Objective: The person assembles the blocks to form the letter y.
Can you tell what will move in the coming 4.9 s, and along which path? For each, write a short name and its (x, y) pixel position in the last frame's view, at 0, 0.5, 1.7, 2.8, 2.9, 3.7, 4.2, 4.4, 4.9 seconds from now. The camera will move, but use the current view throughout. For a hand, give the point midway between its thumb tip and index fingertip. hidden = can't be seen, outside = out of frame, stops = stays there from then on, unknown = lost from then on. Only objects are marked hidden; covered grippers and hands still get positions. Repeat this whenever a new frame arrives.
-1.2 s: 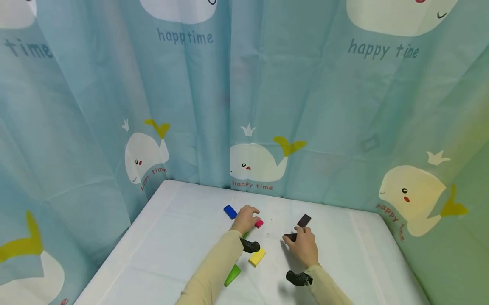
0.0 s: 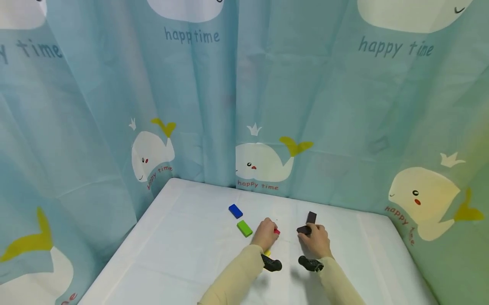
small pink block: (277, 231) (286, 238) stops
left hand: (287, 233) (298, 239) stops
right hand: (314, 230) (313, 233) (309, 234) (306, 233) (306, 234) (305, 234) (307, 231) (317, 225) (326, 219)

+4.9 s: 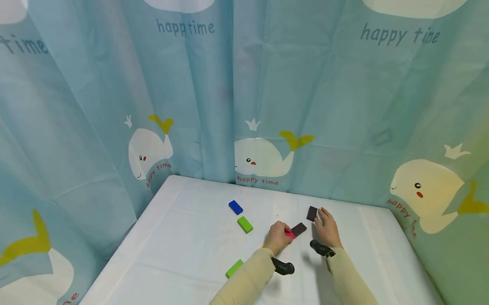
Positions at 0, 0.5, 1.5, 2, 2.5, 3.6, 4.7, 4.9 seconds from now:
right hand: (327, 214) (323, 214) (321, 218) (320, 220) stops

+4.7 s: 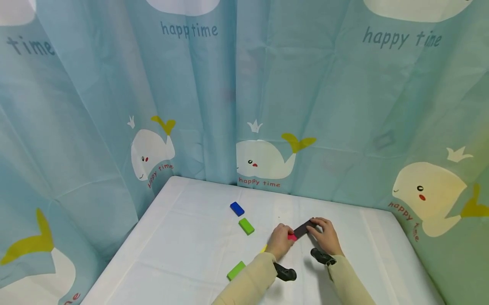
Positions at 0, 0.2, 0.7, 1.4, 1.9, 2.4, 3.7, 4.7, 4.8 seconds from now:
green block: (247, 226) (247, 226) (247, 226) (247, 226) (247, 226) (247, 226) (264, 226) (283, 227) (283, 226)
left hand: (303, 238) (303, 238) (304, 237) (303, 237) (303, 235) (262, 223) (275, 227) (292, 226) (292, 226)
right hand: (319, 224) (319, 224) (319, 224) (319, 225) (320, 224) (310, 233) (305, 235) stops

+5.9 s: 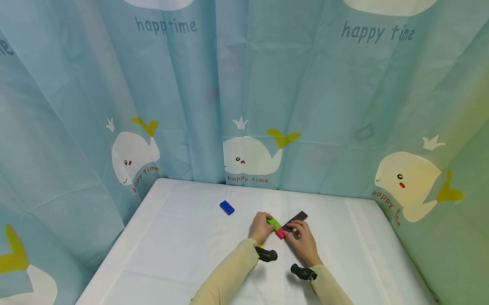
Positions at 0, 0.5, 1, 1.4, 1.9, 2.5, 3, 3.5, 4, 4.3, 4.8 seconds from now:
blue block: (227, 208) (227, 208) (230, 208) (232, 210) (239, 211) (252, 206) (255, 208) (262, 211) stops
left hand: (283, 224) (278, 218) (240, 203) (244, 208) (251, 210) (262, 206) (265, 207) (273, 211) stops

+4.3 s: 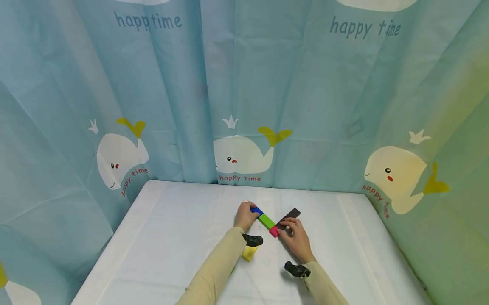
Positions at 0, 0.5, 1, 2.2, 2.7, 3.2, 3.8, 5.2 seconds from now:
yellow block: (250, 252) (250, 252) (250, 252) (250, 251) (256, 249) (261, 245) (263, 243) (268, 240)
left hand: (267, 211) (267, 211) (263, 213) (259, 251) (266, 248) (270, 243) (273, 243) (276, 240)

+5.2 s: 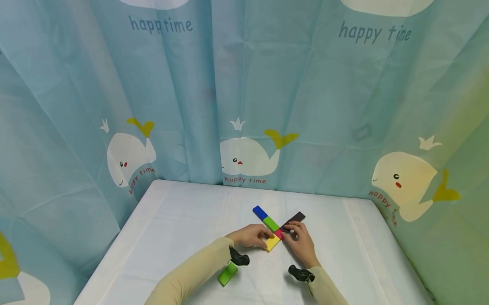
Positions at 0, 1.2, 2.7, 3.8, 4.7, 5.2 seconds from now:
green block: (228, 274) (228, 274) (232, 274) (252, 254) (255, 256) (256, 255)
left hand: (280, 243) (278, 242) (242, 277) (261, 254) (265, 256) (266, 255)

